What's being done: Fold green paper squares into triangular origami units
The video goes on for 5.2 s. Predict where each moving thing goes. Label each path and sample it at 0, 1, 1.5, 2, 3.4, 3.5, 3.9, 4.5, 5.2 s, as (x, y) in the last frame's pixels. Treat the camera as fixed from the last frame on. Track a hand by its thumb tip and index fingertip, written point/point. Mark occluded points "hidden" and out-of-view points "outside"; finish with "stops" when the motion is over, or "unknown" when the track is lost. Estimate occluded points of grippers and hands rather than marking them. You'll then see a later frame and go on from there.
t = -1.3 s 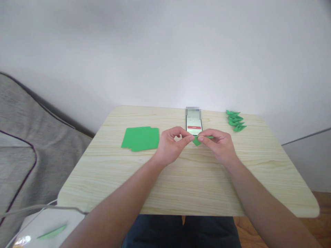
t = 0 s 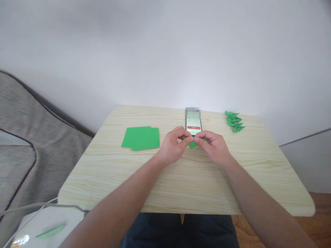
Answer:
folded green origami paper: (193, 143) (192, 132) (189, 132) (190, 133) (195, 133) (195, 133) (195, 135) (194, 135) (197, 134)
left hand: (194, 137)/(192, 141) (192, 134)/(189, 138) (187, 132)/(187, 133) (190, 132)/(187, 132) (191, 138)/(194, 139) (193, 139)/(193, 141) (194, 139)/(194, 141) (194, 139)/(193, 140) (192, 130)/(196, 126)
right hand: (195, 139)/(194, 140) (195, 137)/(196, 143) (193, 133)/(191, 130) (194, 135)/(191, 133) (194, 136)/(194, 140) (195, 136)/(194, 140) (194, 135)/(194, 141) (194, 136)/(194, 142) (201, 134)/(196, 137)

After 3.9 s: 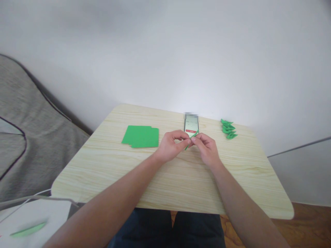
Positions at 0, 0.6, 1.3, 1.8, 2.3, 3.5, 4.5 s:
folded green origami paper: (193, 138) (192, 138) (195, 136) (197, 139) (198, 143) (188, 137) (191, 135)
left hand: (192, 141)/(192, 143) (192, 141)/(191, 142) (191, 133)/(195, 129) (195, 137)/(198, 132) (195, 139)/(198, 135) (189, 132)/(187, 135) (191, 138)/(189, 130)

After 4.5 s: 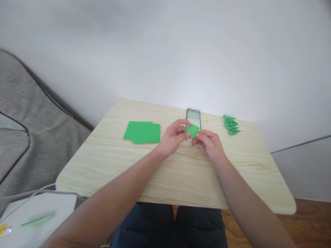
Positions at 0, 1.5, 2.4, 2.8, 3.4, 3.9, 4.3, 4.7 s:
folded green origami paper: (193, 131) (193, 140) (194, 139) (194, 138) stops
left hand: (193, 134)/(191, 126) (190, 135)/(192, 138) (192, 135)/(192, 137) (192, 136)/(193, 135) (192, 136)/(191, 139) stops

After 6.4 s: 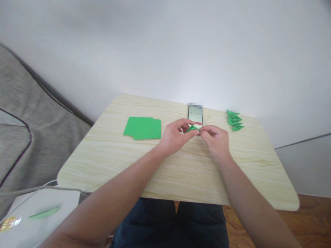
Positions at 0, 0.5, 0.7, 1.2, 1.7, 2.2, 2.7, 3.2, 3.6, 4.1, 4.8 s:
folded green origami paper: (193, 129) (195, 129) (195, 132) (195, 132) (196, 130) (196, 130) (197, 126) (200, 136) (201, 147) (190, 154) (189, 154)
left hand: (200, 132)/(196, 125) (195, 129)/(195, 128) (195, 132)/(196, 133) (194, 133)/(193, 136) (191, 130)/(193, 132) (192, 130)/(193, 132) (194, 128)/(194, 126) (193, 136)/(197, 134) (198, 146)/(198, 147) (190, 156)/(191, 152) (188, 160)/(189, 154)
right hand: (200, 132)/(198, 132) (200, 130)/(200, 128) (199, 130)/(198, 128) (199, 133)/(197, 133) (198, 133)/(198, 130) (198, 133)/(198, 132) (202, 131)/(200, 130) (211, 134)/(207, 130) (204, 146)/(206, 142) (195, 153)/(194, 151) (192, 153)/(192, 153)

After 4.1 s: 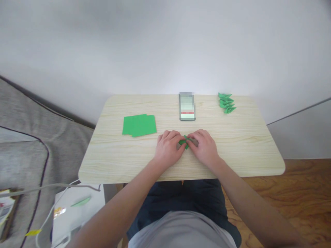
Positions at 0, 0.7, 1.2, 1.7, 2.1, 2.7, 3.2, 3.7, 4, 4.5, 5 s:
left hand: (185, 144)/(186, 140) (183, 148)/(184, 142) (183, 148)/(185, 147) (182, 146)/(185, 146) (181, 142)/(182, 143) (181, 141)/(180, 142) (180, 140)/(178, 142) (177, 143)/(185, 142) (175, 144)/(181, 142) (173, 145)/(179, 140) (174, 146)/(180, 139)
right hand: (188, 140)/(188, 139) (186, 141)/(187, 141) (189, 143)/(186, 141) (191, 146)/(189, 144) (191, 143)/(191, 143) (190, 141)/(192, 144) (190, 141)/(193, 143) (188, 139)/(193, 143) (188, 141)/(192, 142) (191, 143)/(187, 140) (187, 146)/(186, 138)

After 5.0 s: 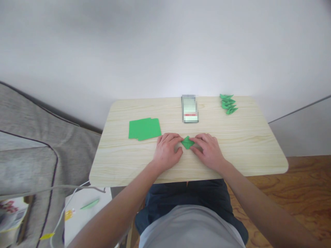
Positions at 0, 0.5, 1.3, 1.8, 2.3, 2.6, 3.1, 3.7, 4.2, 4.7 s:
folded green origami paper: (187, 143) (190, 139) (192, 143) (191, 143) (191, 140) (188, 126) (191, 89) (191, 82) stops
left hand: (179, 148)/(184, 141) (185, 139)/(187, 140) (190, 142)/(188, 140) (187, 141)/(188, 140) (186, 138)/(187, 139) (185, 123)/(186, 123) (186, 89)/(186, 87) (185, 77)/(186, 81) (183, 80)/(185, 78) (187, 81)/(189, 83)
right hand: (192, 148)/(190, 140) (194, 141)/(192, 139) (196, 141)/(196, 139) (196, 142)/(196, 141) (197, 140)/(195, 139) (195, 127)/(193, 126) (197, 92)/(198, 88) (198, 82)/(198, 79) (199, 76)/(197, 83) (199, 78)/(199, 81)

